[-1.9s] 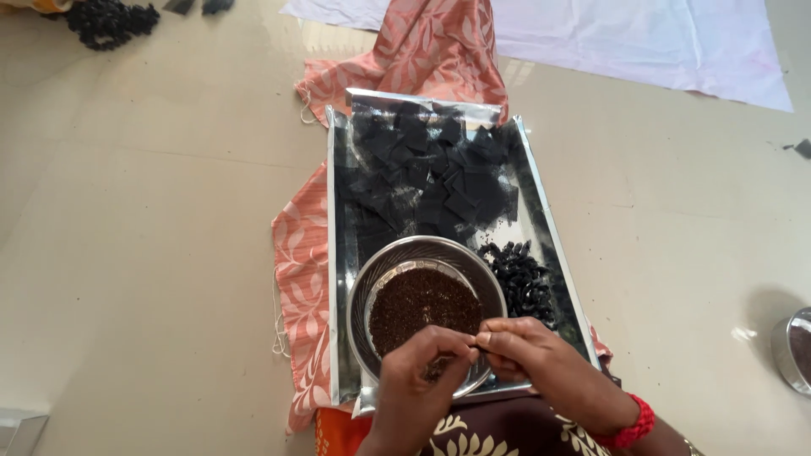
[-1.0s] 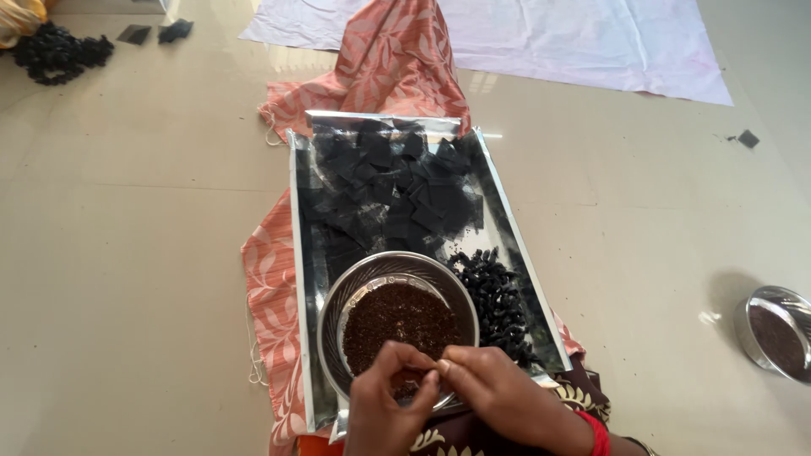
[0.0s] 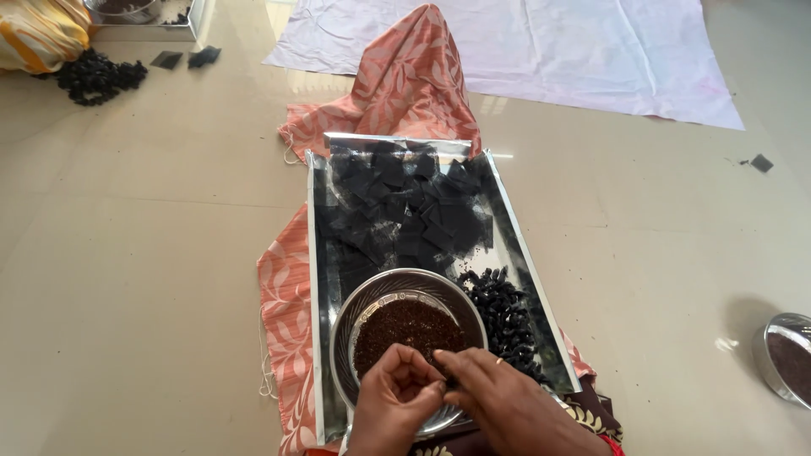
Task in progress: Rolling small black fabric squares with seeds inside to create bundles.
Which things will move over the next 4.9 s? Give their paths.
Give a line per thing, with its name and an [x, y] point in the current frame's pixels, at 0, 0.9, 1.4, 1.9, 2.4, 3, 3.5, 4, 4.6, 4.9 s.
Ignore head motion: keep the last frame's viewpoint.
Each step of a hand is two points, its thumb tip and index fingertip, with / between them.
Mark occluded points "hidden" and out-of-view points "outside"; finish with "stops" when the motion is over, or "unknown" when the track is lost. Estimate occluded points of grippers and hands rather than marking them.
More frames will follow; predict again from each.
black fabric seed wrap: hidden hidden hidden [430, 331] [414, 351] [423, 365] [429, 371] [434, 367] [426, 359] [428, 368]
left hand: [439, 388]/[430, 375] [448, 378]/[441, 339] [434, 380]/[439, 364] [427, 345]/[421, 318] [397, 350]/[404, 341] [410, 357]/[419, 350] [421, 360]/[435, 355] [415, 360]/[430, 350] [406, 355]/[419, 344] [417, 360]/[431, 350]
right hand: [449, 400]/[440, 354] [513, 331]/[520, 327] [459, 263]/[452, 252] [448, 340]/[439, 334] [450, 390]/[439, 380] [449, 374]/[442, 366] [440, 363]/[433, 353] [452, 360]/[444, 348] [456, 383]/[457, 375] [439, 368]/[437, 362]

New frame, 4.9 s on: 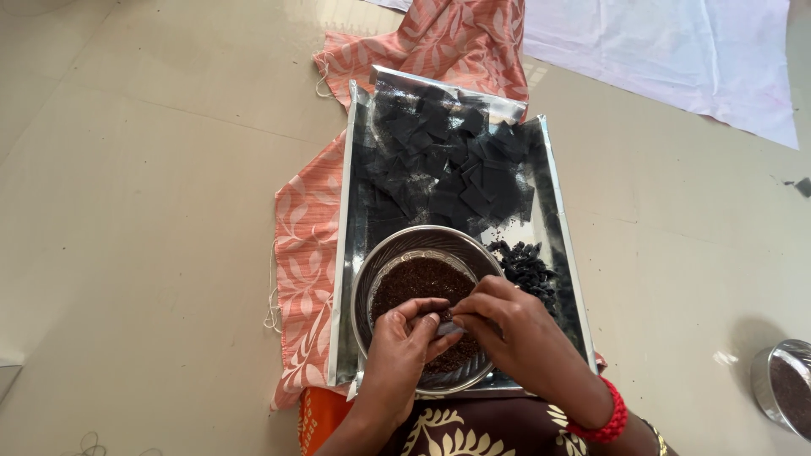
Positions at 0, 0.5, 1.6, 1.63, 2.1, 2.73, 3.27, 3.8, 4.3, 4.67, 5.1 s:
black fabric seed wrap: [447, 322] [446, 321] [467, 317] [468, 316] [468, 320] [469, 313] [483, 317] [478, 324] [474, 321] [483, 326] [467, 325]
left hand: [436, 312]/[451, 306] [425, 312]/[441, 305] [455, 323]/[461, 308] [460, 328]/[463, 307] [459, 326]/[463, 320] [464, 325]/[471, 303] [472, 324]/[473, 311] [470, 325]/[473, 312] [472, 327]/[474, 319] [478, 336]/[482, 324] [462, 328]/[465, 321]
right hand: [461, 322]/[459, 317] [480, 329]/[474, 310] [483, 322]/[472, 314] [484, 321]/[473, 314] [480, 326]/[471, 317] [487, 317]/[480, 312] [495, 315]/[487, 308] [486, 325]/[479, 317] [481, 330]/[477, 324] [491, 321]/[483, 317] [482, 351]/[465, 307]

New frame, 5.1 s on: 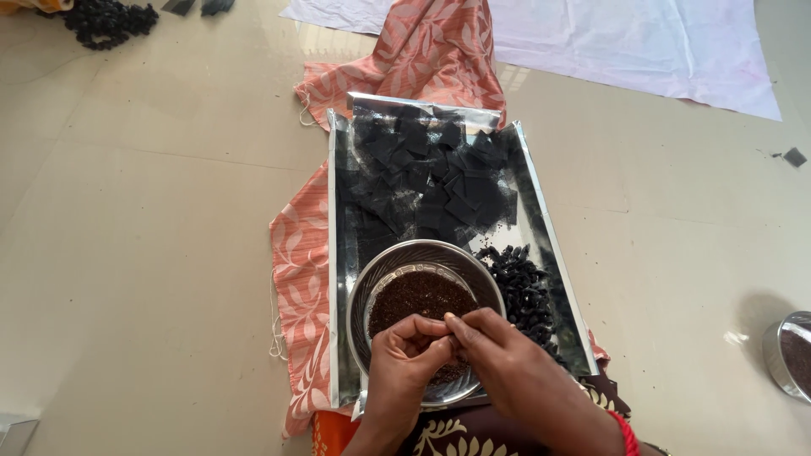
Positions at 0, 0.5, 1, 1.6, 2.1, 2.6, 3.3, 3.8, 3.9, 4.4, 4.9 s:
black fabric seed wrap: [452, 336] [468, 345] [460, 341] [465, 346] [466, 344] [461, 343] [483, 351] hidden hidden hidden hidden
black fabric seed wrap: hidden hidden hidden hidden hidden hidden hidden hidden hidden [486, 139] [459, 246]
left hand: [448, 340]/[451, 331] [461, 353]/[465, 343] [448, 341]/[453, 338] [466, 356]/[452, 326] [461, 348]/[452, 330] [453, 344]/[448, 327] [476, 357]/[476, 344] [458, 345]/[465, 338] [457, 343]/[463, 335] [453, 327]/[462, 321] [440, 280]/[427, 258]
right hand: [469, 360]/[447, 319] [472, 351]/[483, 358] [465, 360]/[451, 316] [476, 346]/[481, 375] [479, 365]/[475, 348] [467, 352]/[461, 327] [484, 345]/[493, 358] [495, 198]/[500, 190] [465, 184]/[482, 165] [506, 151]/[502, 142] [488, 231]/[478, 227]

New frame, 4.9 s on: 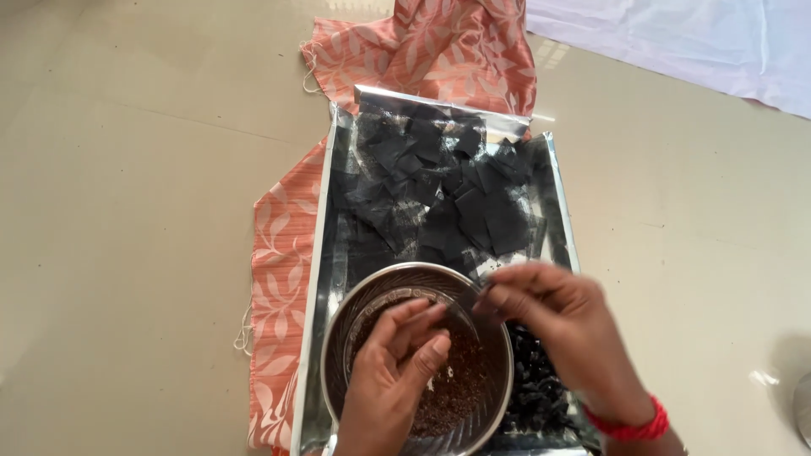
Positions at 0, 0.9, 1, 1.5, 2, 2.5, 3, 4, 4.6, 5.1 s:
black fabric seed wrap: [469, 299] [448, 353] [447, 352] [442, 351] [427, 334] [439, 336] [441, 336] [458, 369] [454, 369] [451, 351]
steel bowl of seeds: [417, 360] [417, 360] [417, 360] [417, 360] [417, 360] [445, 341] [433, 340] stops
left hand: [441, 339]/[430, 300] [450, 370]/[437, 364] [447, 370]/[432, 364] [450, 369]/[446, 338] [401, 328]/[403, 331] [419, 330]/[432, 317] [418, 329]/[432, 316] [449, 350]/[467, 343] [445, 351]/[464, 343] [428, 336]/[446, 323]
right hand: [506, 288]/[494, 280] [469, 358]/[461, 333] [466, 357]/[459, 330] [469, 358]/[462, 336] [458, 373]/[455, 334] [458, 402]/[446, 386] [478, 401]/[451, 384] [491, 372]/[470, 345] [490, 374]/[471, 346] [502, 365]/[492, 331]

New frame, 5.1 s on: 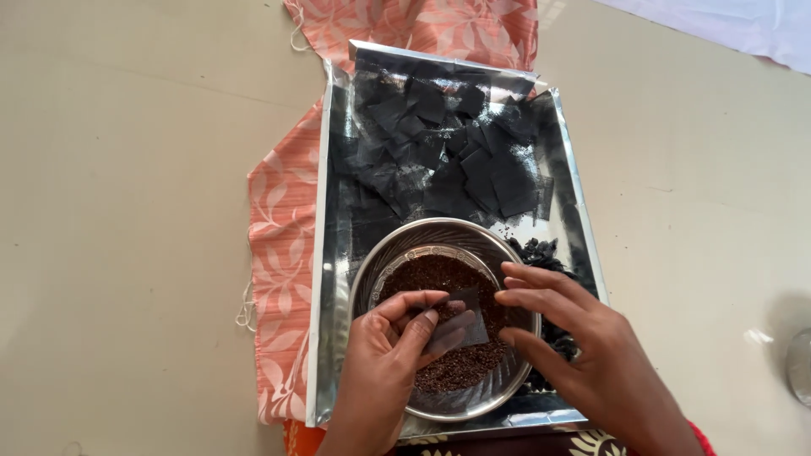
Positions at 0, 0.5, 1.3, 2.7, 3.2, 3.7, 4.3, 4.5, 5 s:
black fabric seed wrap: [456, 323] [468, 326] [477, 314] [484, 320] [467, 322] [469, 326] [474, 336] [481, 342] [471, 360]
left hand: [432, 309]/[450, 295] [452, 315]/[468, 308] [460, 318]/[461, 303] [472, 322]/[474, 309] [465, 328]/[463, 315] [468, 341]/[465, 315] [462, 344]/[453, 329] [472, 359]/[462, 345] [458, 359]/[452, 346]
right hand: [509, 336]/[498, 302] [492, 337]/[482, 322] [501, 327]/[502, 318] [497, 328]/[489, 317] [479, 336]/[472, 325] [496, 329]/[483, 320] [493, 354]/[467, 313] [495, 343]/[507, 356] [474, 392]/[462, 329]

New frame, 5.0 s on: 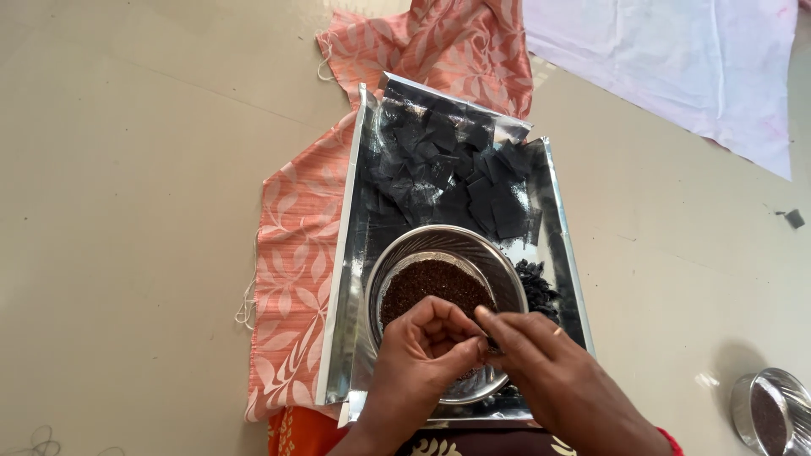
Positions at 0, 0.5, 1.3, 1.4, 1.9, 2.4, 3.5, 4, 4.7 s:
black fabric seed wrap: [490, 343] [504, 357] [501, 361] [493, 354] [488, 365] [480, 363] hidden hidden hidden
black fabric seed wrap: hidden hidden hidden hidden hidden hidden hidden [489, 214] [446, 317]
left hand: [478, 342]/[472, 331] [501, 367]/[492, 357] [498, 371]/[493, 357] [486, 360]/[477, 347] [484, 367]/[474, 353] [470, 355]/[462, 336] [463, 386]/[456, 367] [461, 387]/[457, 371] [438, 321]/[442, 318]
right hand: [492, 372]/[483, 314] [514, 339]/[523, 372] [507, 353]/[518, 383] [497, 353]/[506, 377] [500, 372]/[505, 365] [496, 392]/[484, 336] [520, 254]/[526, 238] [497, 221]/[507, 213] [485, 359]/[467, 338]

